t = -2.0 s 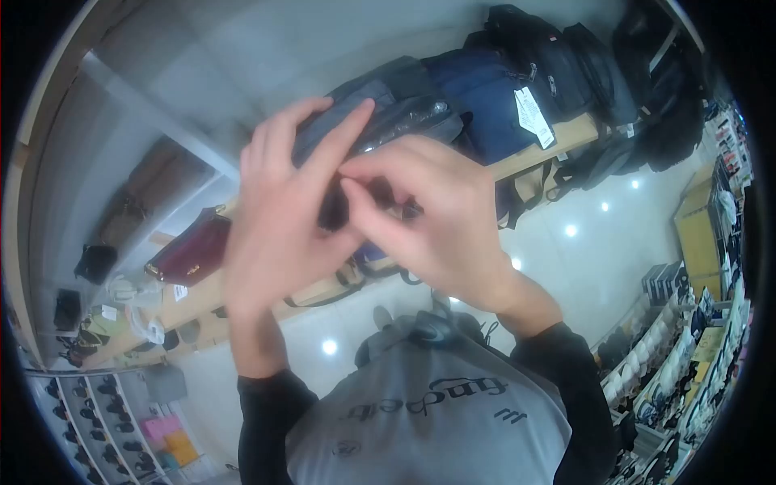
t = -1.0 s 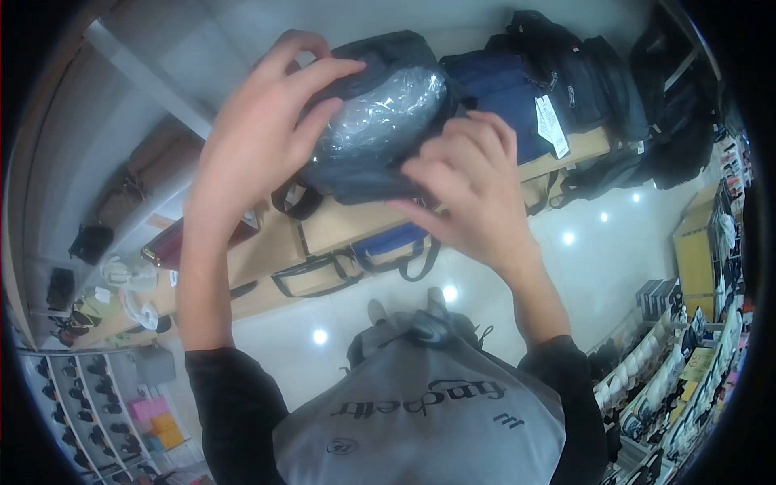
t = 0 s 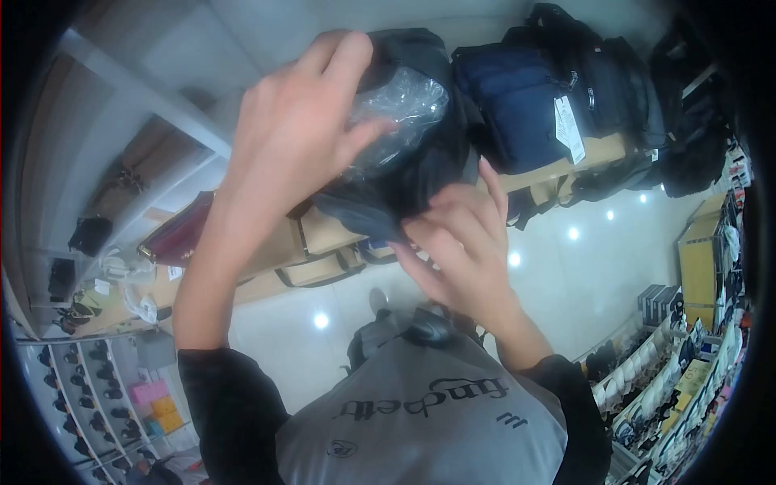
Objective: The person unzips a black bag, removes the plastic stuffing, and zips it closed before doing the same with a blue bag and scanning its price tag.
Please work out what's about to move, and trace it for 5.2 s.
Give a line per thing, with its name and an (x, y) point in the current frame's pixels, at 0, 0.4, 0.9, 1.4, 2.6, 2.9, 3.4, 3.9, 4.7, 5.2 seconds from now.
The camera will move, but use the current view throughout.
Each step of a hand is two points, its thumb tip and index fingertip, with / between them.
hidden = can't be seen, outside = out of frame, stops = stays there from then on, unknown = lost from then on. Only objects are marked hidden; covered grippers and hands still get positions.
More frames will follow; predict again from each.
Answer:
black shoulder bag: (394, 145) (351, 130) (334, 133) (349, 126) (351, 131) (347, 129) (343, 99) (339, 102) (346, 104) (347, 98)
left hand: (384, 124)/(363, 64) (292, 125)/(321, 62) (305, 57)/(299, 46) (296, 39)/(288, 28) (287, 58)/(298, 47) (328, 74)/(305, 49) (264, 151)/(246, 120) (258, 158)/(247, 145) (237, 143)/(227, 121) (270, 165)/(257, 138)
right hand: (399, 246)/(411, 231) (390, 212)/(376, 175) (359, 206)/(327, 155) (383, 212)/(350, 139) (383, 223)/(360, 173) (381, 216)/(348, 151) (358, 144)/(343, 51) (314, 174)/(311, 121) (283, 176)/(263, 135) (268, 148)/(266, 139)

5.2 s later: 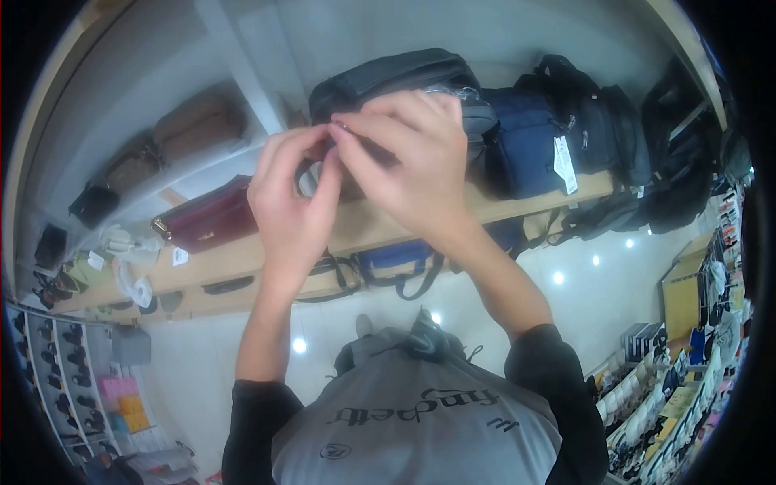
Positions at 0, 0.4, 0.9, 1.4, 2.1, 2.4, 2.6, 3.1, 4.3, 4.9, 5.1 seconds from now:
navy blue shoulder bag: (524, 142) (524, 142) (524, 142) (524, 142) (524, 142) (524, 142) (524, 142) (524, 142) (534, 140) (543, 136) (553, 138)
left hand: (330, 156)/(325, 129) (308, 146)/(305, 133) (322, 120)/(310, 103) (354, 154)/(301, 106) (380, 197)/(360, 155) (391, 263)/(383, 250) (408, 299)/(405, 288) (440, 316)/(437, 304) (510, 182)/(477, 151) (507, 191)/(491, 166) (519, 181)/(512, 169)
right hand: (342, 136)/(345, 127) (486, 91)/(487, 102) (481, 151)/(486, 149) (447, 168)/(455, 169) (463, 178)/(465, 166) (477, 234)/(479, 223) (483, 268)/(482, 260) (489, 292)/(487, 284) (541, 153)/(564, 122) (569, 148)/(573, 134) (575, 153)/(578, 144)

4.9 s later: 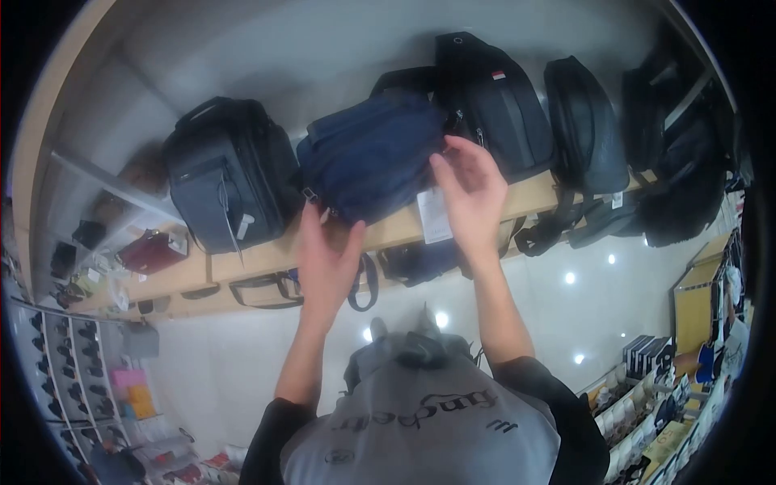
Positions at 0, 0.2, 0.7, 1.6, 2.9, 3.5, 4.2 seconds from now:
navy blue shoulder bag: (373, 158) (373, 160) (398, 160) (403, 166) (397, 167) (407, 168) (383, 167)
left hand: (352, 226)/(323, 201) (322, 225)/(299, 216) (387, 162)/(369, 115) (379, 198)/(377, 133) (376, 206)/(377, 132) (366, 182)/(372, 120) (366, 180)/(345, 110)
right hand: (435, 162)/(444, 140) (439, 169)/(447, 153) (393, 219)/(394, 210) (413, 234)/(413, 220) (411, 228)/(409, 209) (413, 249)/(417, 244) (406, 232)/(404, 210)

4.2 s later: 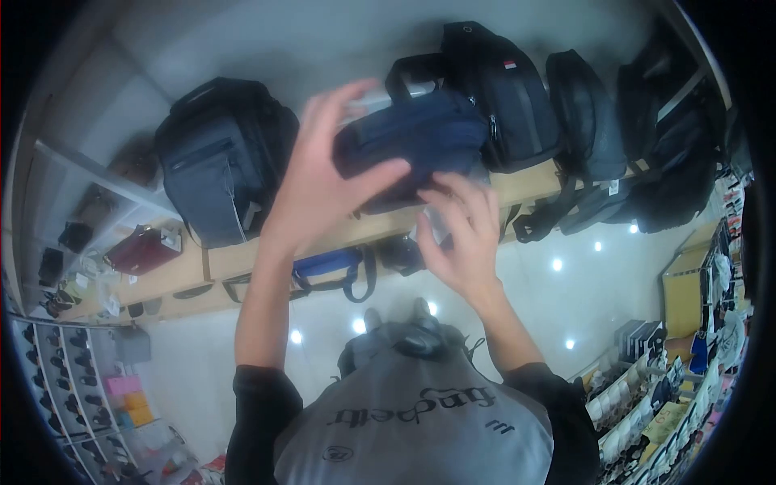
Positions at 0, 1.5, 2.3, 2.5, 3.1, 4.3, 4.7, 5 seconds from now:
left hand: (392, 161)/(373, 88) (364, 194)/(358, 123) (382, 207)/(358, 124) (388, 209)/(363, 128) (390, 214)/(352, 134) (367, 178)/(350, 125) (366, 183)/(349, 130) (370, 187)/(346, 135)
right hand: (426, 216)/(428, 193) (376, 193)/(369, 207) (412, 175)/(396, 188) (419, 188)/(408, 204) (396, 224)/(396, 204) (384, 217)/(389, 209) (390, 192)/(399, 182) (387, 212)/(395, 201)

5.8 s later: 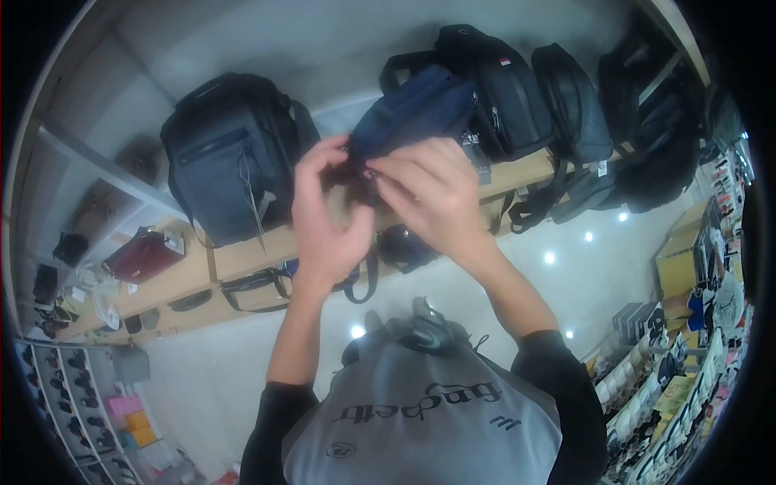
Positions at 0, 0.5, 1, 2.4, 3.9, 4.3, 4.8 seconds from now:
navy blue shoulder bag: (410, 124) (407, 136) (425, 141) (445, 143) (412, 132) (406, 137) (404, 138)
left hand: (351, 197)/(346, 152) (364, 185)/(360, 182) (366, 192)/(364, 189) (424, 151)/(411, 118) (375, 121)/(379, 89) (364, 116)/(375, 83) (367, 119)/(380, 83)
right hand: (383, 181)/(380, 166) (423, 122)/(430, 114) (486, 93)/(483, 103) (457, 218)/(454, 206) (405, 187)/(415, 148) (379, 140)/(394, 125) (389, 126)/(401, 123)

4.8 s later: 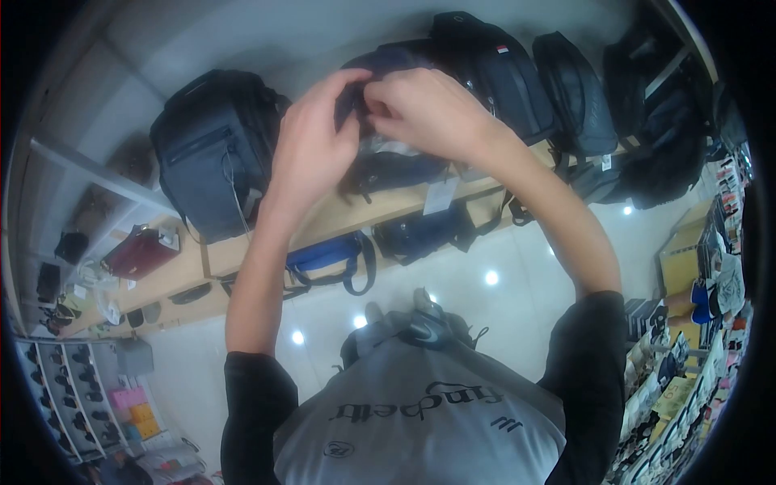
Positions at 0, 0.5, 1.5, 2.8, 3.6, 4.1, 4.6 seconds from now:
navy blue shoulder bag: (390, 131) (398, 123) (402, 135) (383, 114) (399, 129) (412, 136) (411, 140)
left hand: (351, 112)/(364, 73) (343, 125)/(370, 88) (355, 127)/(375, 100) (361, 72)/(343, 51) (423, 41)/(430, 58) (431, 57)/(438, 74) (438, 57)/(447, 75)
right hand: (375, 118)/(388, 114) (422, 95)/(425, 88) (431, 149)/(426, 149) (387, 74)/(384, 66) (431, 101)/(436, 101) (438, 112)/(440, 109) (450, 112)/(447, 108)

